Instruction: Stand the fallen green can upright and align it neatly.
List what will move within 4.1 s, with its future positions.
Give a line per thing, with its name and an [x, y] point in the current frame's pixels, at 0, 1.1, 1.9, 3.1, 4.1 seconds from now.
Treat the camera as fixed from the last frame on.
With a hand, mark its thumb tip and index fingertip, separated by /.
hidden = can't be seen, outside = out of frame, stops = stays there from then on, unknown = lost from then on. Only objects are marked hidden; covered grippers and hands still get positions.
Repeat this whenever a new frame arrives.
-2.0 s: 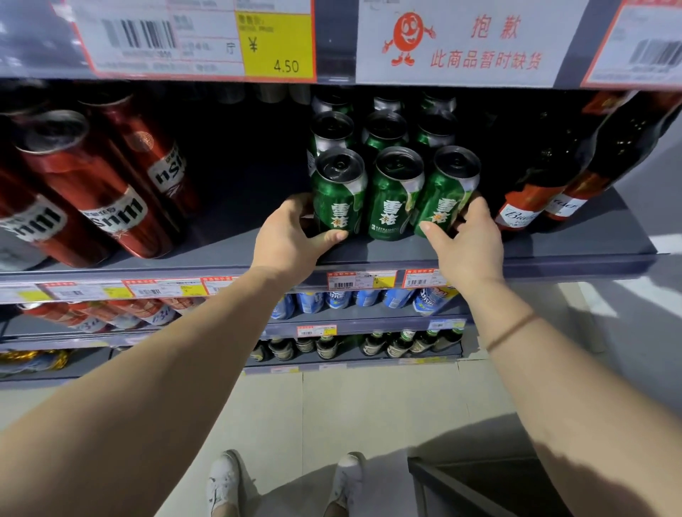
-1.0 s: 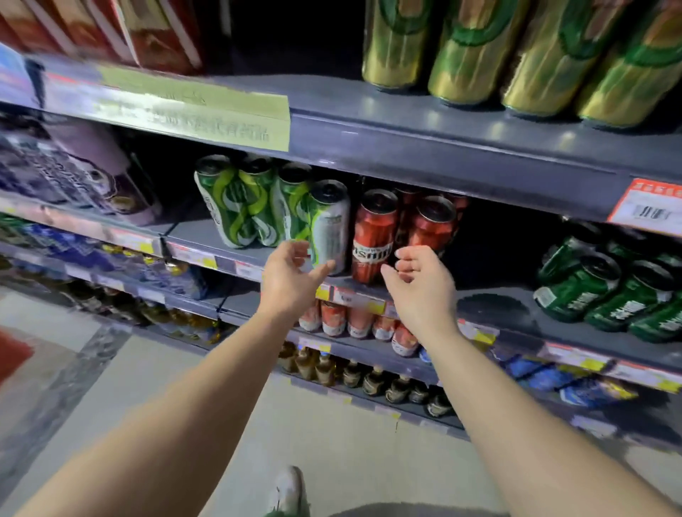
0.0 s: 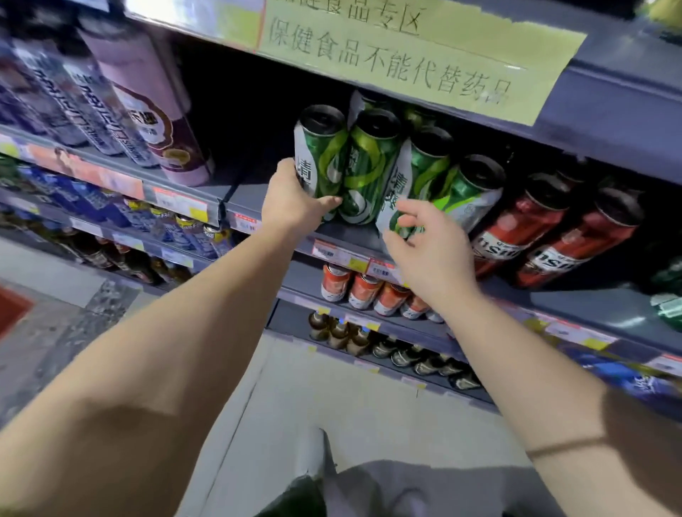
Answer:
tall green and white beer can: [321, 160] [322, 156] [316, 153] [308, 155] [316, 131]
tall green and white beer can: [369, 167] [369, 167] [343, 171] [261, 150] [261, 150]
left hand: [338, 196]/[302, 169] [324, 201]/[314, 163] [317, 206]/[302, 168] [315, 209]/[300, 180] [318, 186]/[307, 162]
right hand: [386, 228]/[392, 200] [335, 229]/[348, 216] [333, 151]/[377, 115] [348, 218]/[369, 210] [342, 219]/[367, 220]

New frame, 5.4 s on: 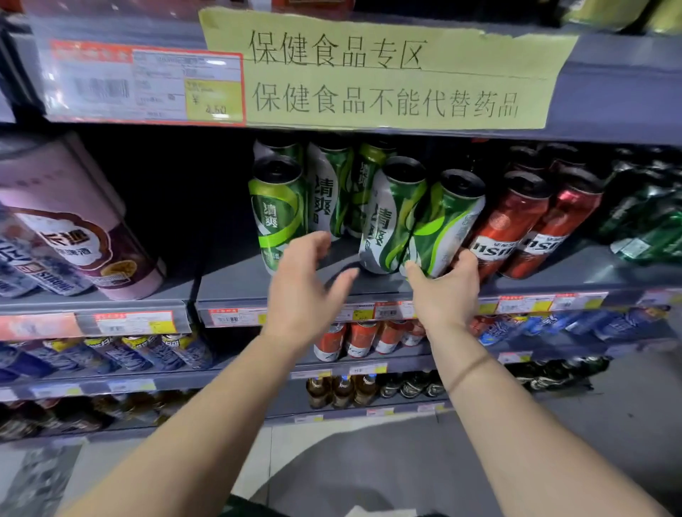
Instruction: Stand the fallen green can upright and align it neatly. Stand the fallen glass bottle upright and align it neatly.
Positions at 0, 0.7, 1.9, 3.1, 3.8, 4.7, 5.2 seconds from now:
tall green and white beer can: [391, 215] [350, 218] [346, 224] [344, 233] [341, 220] [336, 217] [336, 217]
tall green and white beer can: [443, 224] [402, 215] [397, 208] [392, 217] [393, 214] [383, 214] [383, 214]
left hand: [354, 270]/[326, 237] [370, 269]/[337, 249] [366, 266]/[318, 259] [354, 281]/[330, 276] [350, 266]/[322, 265] [452, 259]/[433, 246] [515, 269]/[487, 238]
right hand: [410, 260]/[445, 258] [378, 260]/[407, 258] [368, 260]/[400, 246] [370, 264]/[398, 239] [372, 253]/[398, 231] [458, 274]/[453, 257] [519, 259]/[540, 238]

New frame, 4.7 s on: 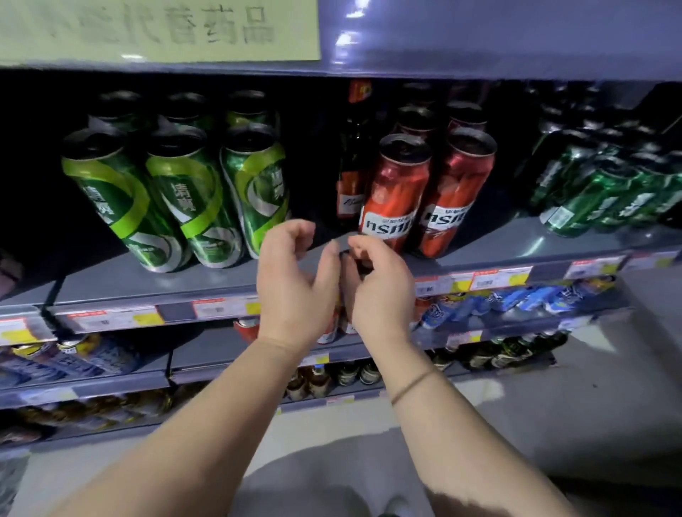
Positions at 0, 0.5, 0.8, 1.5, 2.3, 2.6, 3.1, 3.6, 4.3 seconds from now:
red Wusu beer can: [454, 194] [457, 185] [469, 184] [468, 192] stops
brown Budweiser glass bottle: [355, 160] [355, 160] [355, 160] [346, 165] [341, 244] [539, 273] outside outside outside
left hand: [330, 240]/[313, 227] [420, 247]/[390, 215] [418, 243]/[378, 212] [373, 206]/[334, 182] [366, 290]/[342, 253] [472, 311]/[495, 235] outside outside outside/[681, 186]
right hand: [352, 257]/[348, 237] [425, 236]/[451, 211] [435, 227]/[461, 205] [401, 271]/[404, 246] [341, 303]/[370, 201] [461, 316]/[463, 279] outside outside outside

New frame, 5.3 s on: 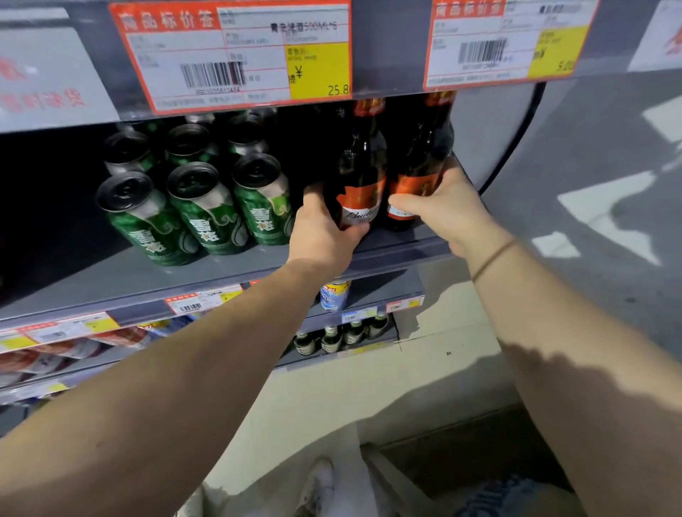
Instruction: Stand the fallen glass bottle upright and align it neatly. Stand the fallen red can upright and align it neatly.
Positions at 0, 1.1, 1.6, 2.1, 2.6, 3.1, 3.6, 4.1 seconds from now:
brown Budweiser glass bottle: [421, 165] [420, 182] [420, 182] hidden hidden hidden hidden hidden
brown Budweiser glass bottle: [361, 171] [363, 191] [363, 191] [363, 191] hidden hidden hidden hidden
left hand: [368, 221]/[331, 193] [346, 229]/[313, 191] outside outside outside outside outside outside
right hand: [384, 199]/[414, 166] [391, 218]/[429, 196] [49, 289]/[42, 292] outside outside outside outside outside

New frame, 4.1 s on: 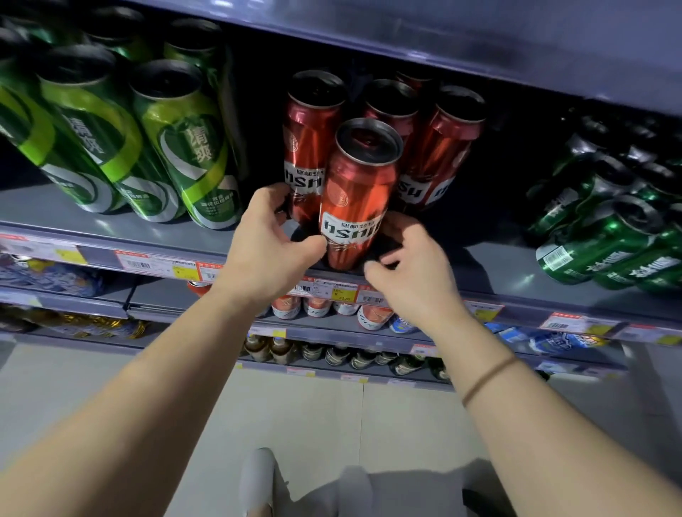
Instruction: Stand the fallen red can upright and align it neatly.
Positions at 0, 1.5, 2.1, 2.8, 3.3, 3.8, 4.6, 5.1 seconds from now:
red Wusu beer can: [358, 195] [355, 189] [329, 186] [305, 184] [307, 181] [308, 182] [310, 179] [315, 185]
red Wusu beer can: [440, 149] [425, 189] [401, 195] [386, 194] [387, 194] [387, 194] [385, 197] [387, 190]
left hand: [326, 237]/[293, 190] [357, 257]/[309, 183] [350, 256]/[320, 201] [323, 249]/[304, 209] [328, 247]/[302, 205] [331, 253]/[314, 215] [337, 252]/[320, 210] [347, 255]/[323, 213]
right hand: [367, 261]/[383, 224] [383, 242]/[415, 214] [364, 251]/[392, 214] [352, 252]/[385, 209] [352, 260]/[382, 208] [340, 261]/[379, 213] [390, 228]/[405, 188] [354, 238]/[398, 204]

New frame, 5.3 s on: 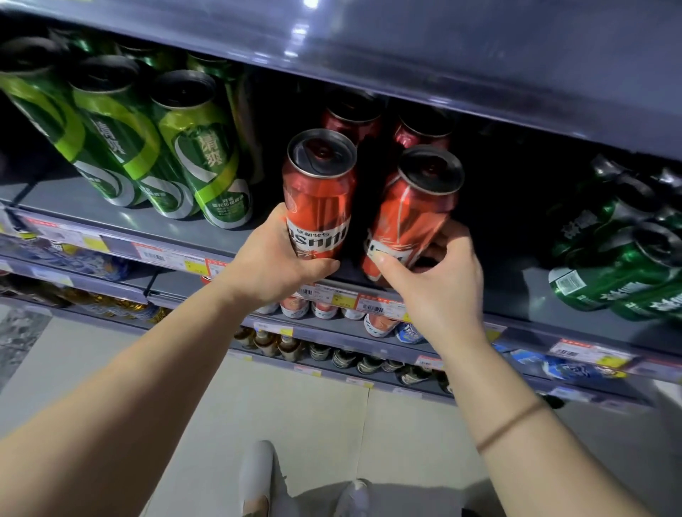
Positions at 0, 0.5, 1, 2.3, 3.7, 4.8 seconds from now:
red Wusu beer can: [319, 196] [330, 197] [328, 196] [320, 196] [337, 187] [345, 179]
red Wusu beer can: [412, 213] [402, 212] [405, 213] [405, 213] [405, 213] [410, 196]
red Wusu beer can: [426, 96] [426, 96] [426, 96] [482, 185] [479, 172] [479, 172]
left hand: [337, 263]/[323, 223] [350, 265]/[324, 216] [363, 272]/[323, 215] [358, 272]/[327, 213] [345, 256]/[336, 228] [346, 247]/[320, 198]
right hand: [373, 250]/[417, 226] [398, 242]/[420, 216] [425, 191]/[420, 175] [432, 247]/[454, 193] [450, 237]/[489, 219] [369, 248]/[404, 241]

